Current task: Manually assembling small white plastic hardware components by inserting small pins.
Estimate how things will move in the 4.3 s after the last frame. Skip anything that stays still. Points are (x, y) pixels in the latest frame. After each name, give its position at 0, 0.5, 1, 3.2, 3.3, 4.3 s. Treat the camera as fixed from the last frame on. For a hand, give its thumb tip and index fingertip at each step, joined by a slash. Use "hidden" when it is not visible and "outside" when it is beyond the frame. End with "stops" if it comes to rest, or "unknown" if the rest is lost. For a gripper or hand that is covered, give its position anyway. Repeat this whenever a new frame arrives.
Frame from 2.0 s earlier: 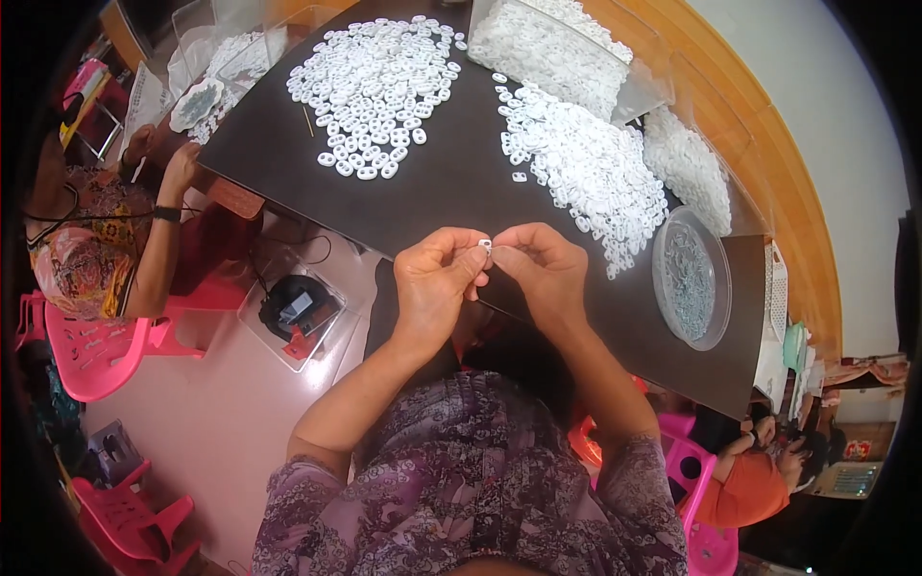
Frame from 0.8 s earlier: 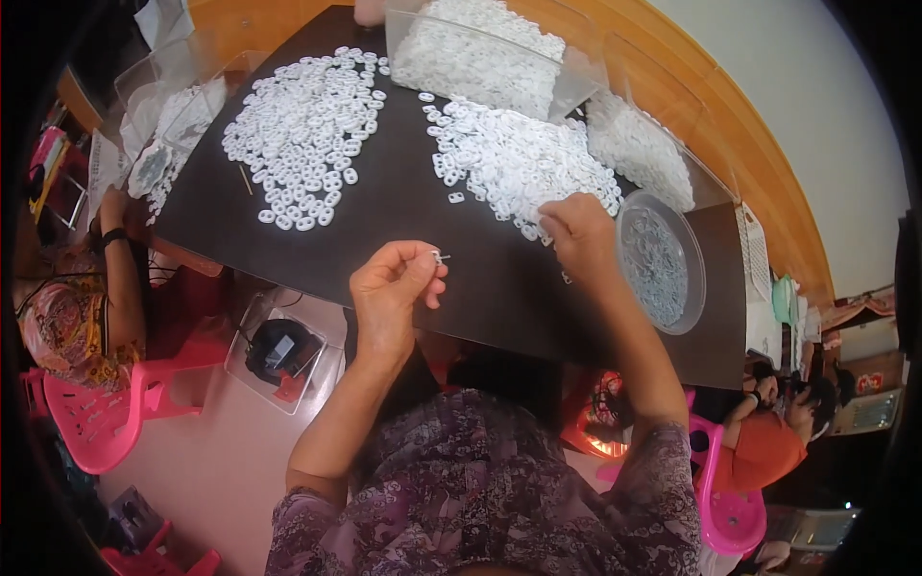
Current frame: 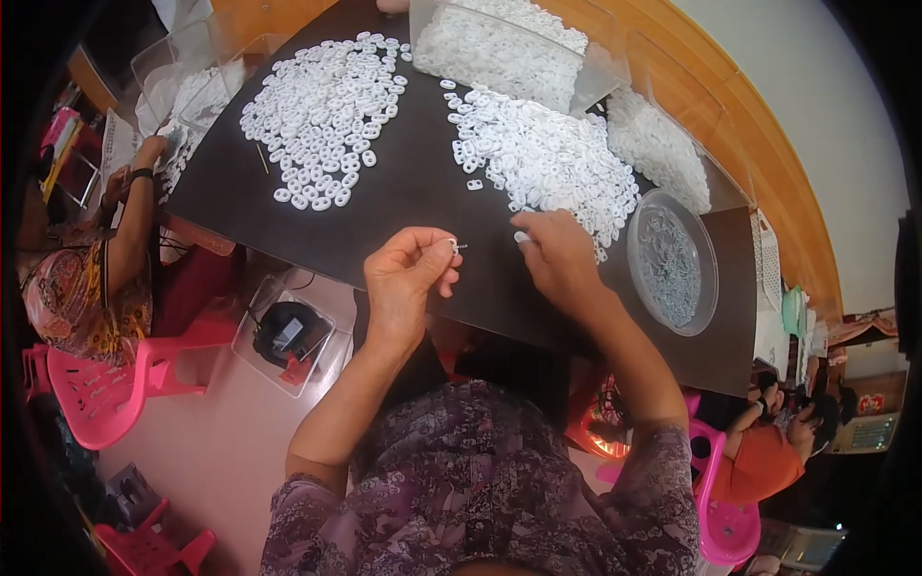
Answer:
white two-hole plastic insert: (452, 246) (453, 255) (405, 249) hidden hidden (472, 238)
small metal spring pin: (462, 246) (461, 253) (415, 245) hidden hidden (482, 232)
white oval plastic shell: hidden hidden hidden (511, 209) (509, 210) (504, 256)
white two-hole plastic insert: hidden hidden hidden (495, 214) (456, 241) (456, 241)
left hand: (447, 240)/(451, 240) (449, 245)/(452, 238) (395, 247)/(396, 237) unknown
right hand: (525, 240)/(522, 226) (486, 251)/(485, 250) (526, 351)/(520, 349) (521, 214)/(520, 204) (516, 217)/(517, 207) (511, 261)/(509, 247)

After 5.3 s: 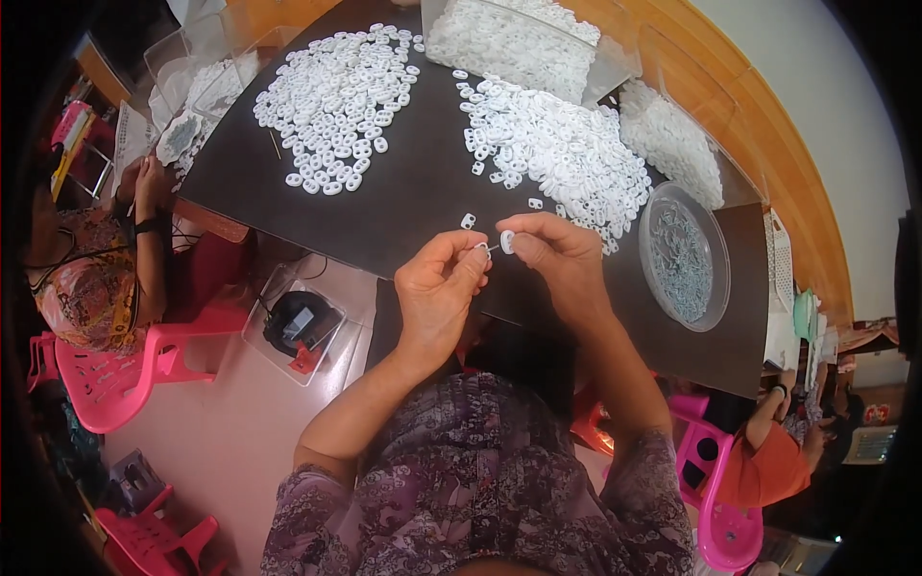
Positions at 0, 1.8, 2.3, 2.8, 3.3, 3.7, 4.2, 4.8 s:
white oval plastic shell: (507, 242) (493, 246) (494, 247) (486, 251) (483, 252) (482, 255) (484, 255) (488, 248)
right hand: (518, 244)/(506, 228) (504, 246)/(493, 234) (502, 248)/(491, 236) (500, 249)/(492, 236) (496, 252)/(489, 242) (500, 250)/(491, 243) (500, 252)/(492, 241) (497, 267)/(494, 237)

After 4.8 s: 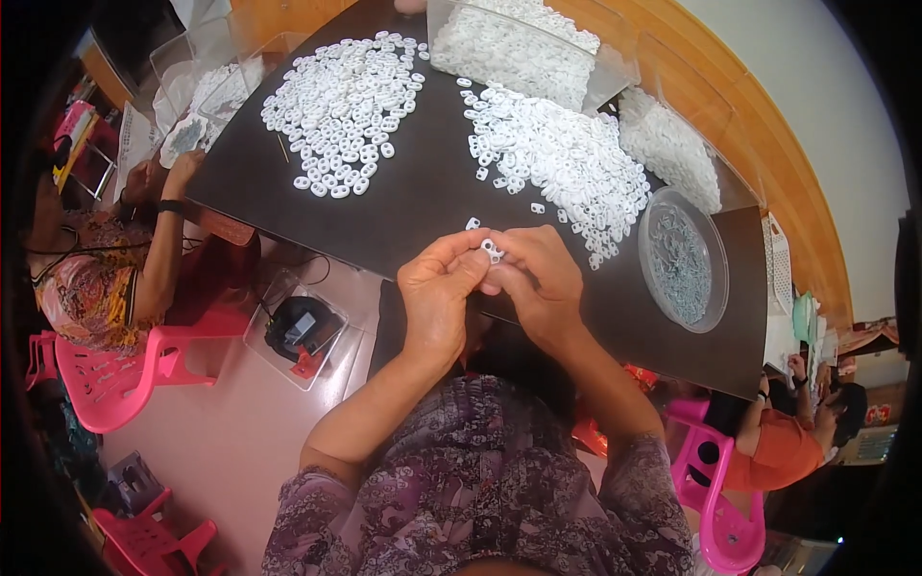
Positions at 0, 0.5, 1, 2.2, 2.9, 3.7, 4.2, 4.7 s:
white oval plastic shell: (491, 251) (498, 255) (498, 253) (488, 268) (494, 270) hidden hidden hidden
left hand: (480, 251)/(487, 237) (487, 261)/(491, 242) (488, 254)/(489, 244) (473, 262)/(479, 256) (479, 261)/(484, 262) (473, 223)/(472, 215) (477, 233)/(479, 226) (497, 263)/(503, 256)
right hand: (500, 270)/(498, 240) (503, 268)/(504, 242) (500, 264)/(503, 243) (484, 276)/(500, 252) (492, 274)/(504, 257) (728, 145)/(731, 138) (681, 258)/(684, 252) (666, 258)/(664, 260)

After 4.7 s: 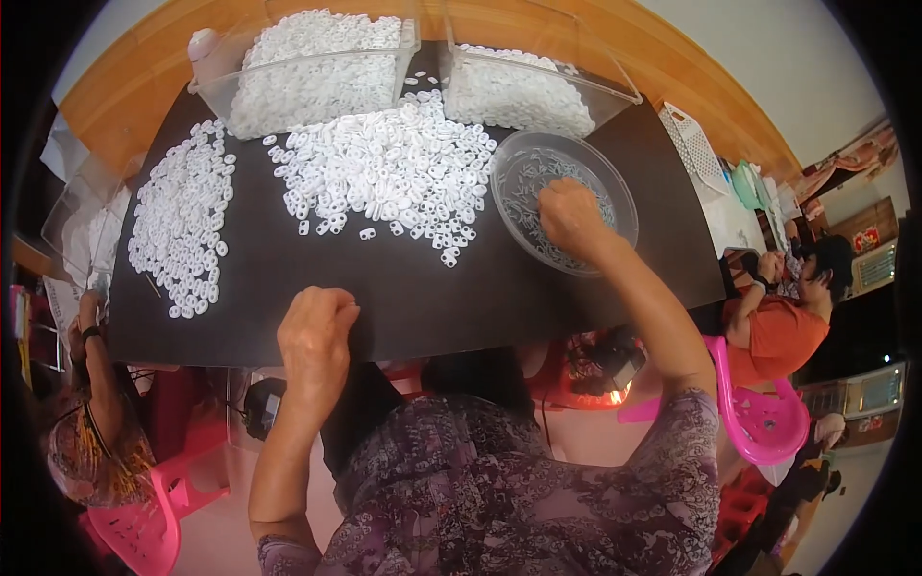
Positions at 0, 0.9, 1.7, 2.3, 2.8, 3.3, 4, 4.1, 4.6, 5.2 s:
white two-hole plastic insert: hidden (347, 306) (346, 313) (337, 310) (328, 295) (324, 295) (302, 296) (302, 298) (306, 299) (308, 304)
small metal spring pin: hidden (361, 301) (356, 310) (345, 308) (339, 289) (335, 290) (312, 292) (312, 294) (317, 293) hidden
white oval plastic shell: hidden hidden hidden hidden hidden (349, 212) (325, 282) (326, 283) (333, 278) (329, 292)
left hand: (346, 309)/(345, 301) (348, 304)/(355, 302) (348, 314)/(352, 313) (335, 311)/(340, 310) (325, 294)/(331, 289) (322, 296)/(328, 291) (298, 295)/(308, 291) (299, 297)/(308, 292) (305, 301)/(310, 292) (305, 305)/(310, 291)
right hand: (550, 206)/(549, 209) (375, 304)/(367, 295) (366, 315)/(360, 300) (353, 311)/(350, 300) (360, 210)/(356, 212) (357, 217)/(350, 199) (335, 283)/(330, 272) (337, 286)/(331, 274) (344, 275)/(338, 264) (342, 293)/(334, 282)

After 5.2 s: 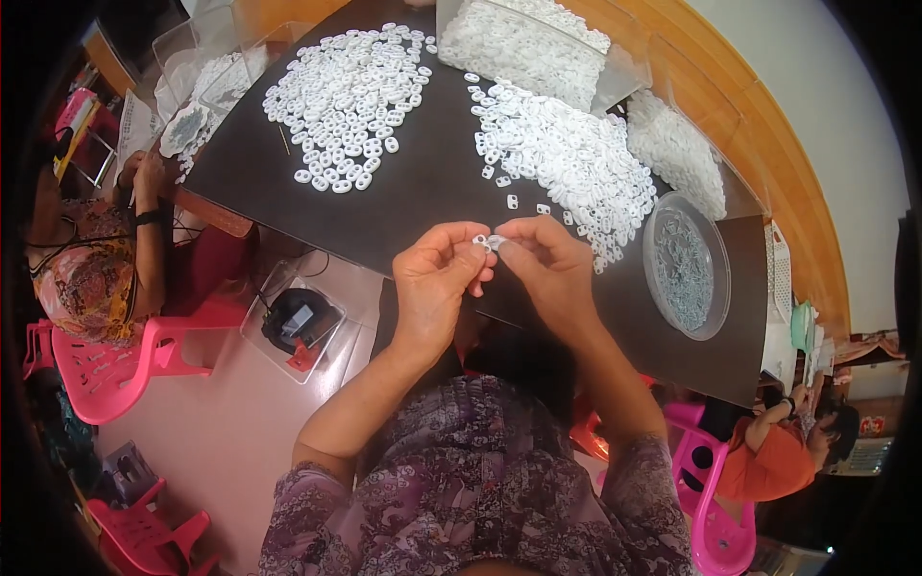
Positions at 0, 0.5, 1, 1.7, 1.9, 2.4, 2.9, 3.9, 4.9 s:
white oval plastic shell: (496, 242) (502, 249) (502, 247) (496, 246) (493, 246) (496, 236) (487, 240) (488, 246) (490, 260)
left hand: (477, 242)/(483, 231) (483, 255)/(491, 248) (474, 252)/(480, 245) (484, 256)/(490, 248) (480, 254)/(485, 247) (475, 251)/(479, 245) (474, 254)/(479, 245) (480, 250)/(485, 233) (482, 269)/(486, 241)
right hand: (509, 249)/(505, 235) (509, 251)/(502, 237) (514, 247)/(505, 235) (510, 242)/(508, 233) (507, 241)/(505, 233) (510, 235)/(510, 227) (498, 247)/(501, 235) (490, 266)/(495, 241) (504, 266)/(498, 246)

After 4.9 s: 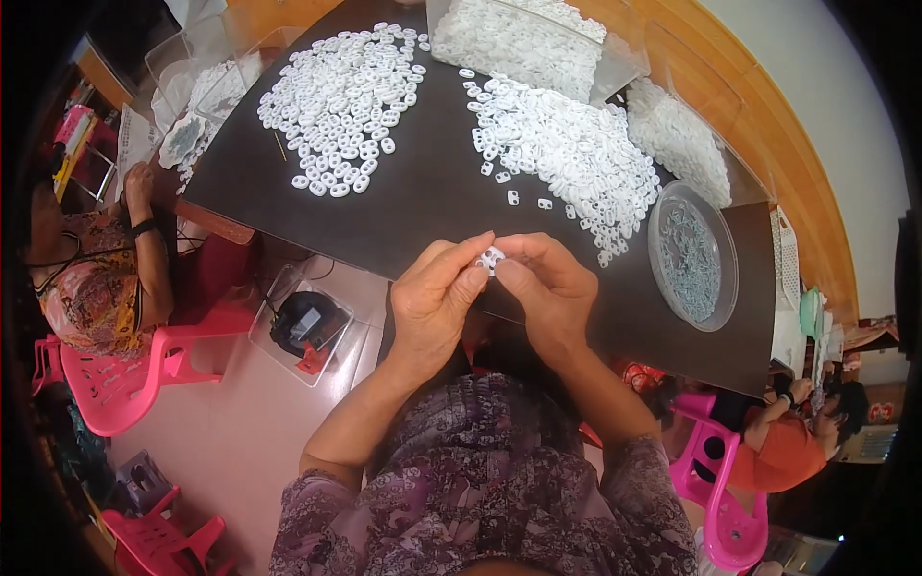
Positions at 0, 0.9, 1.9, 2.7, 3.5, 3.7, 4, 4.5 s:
left hand: (483, 269)/(486, 240) (477, 253)/(482, 237) (492, 241)/(493, 220) unknown
right hand: (505, 265)/(499, 245) (532, 230)/(525, 222) (517, 223)/(514, 213) (527, 213)/(524, 212) (523, 214)/(524, 210) (526, 214)/(527, 210) (526, 209)/(530, 215) (508, 210)/(510, 215)

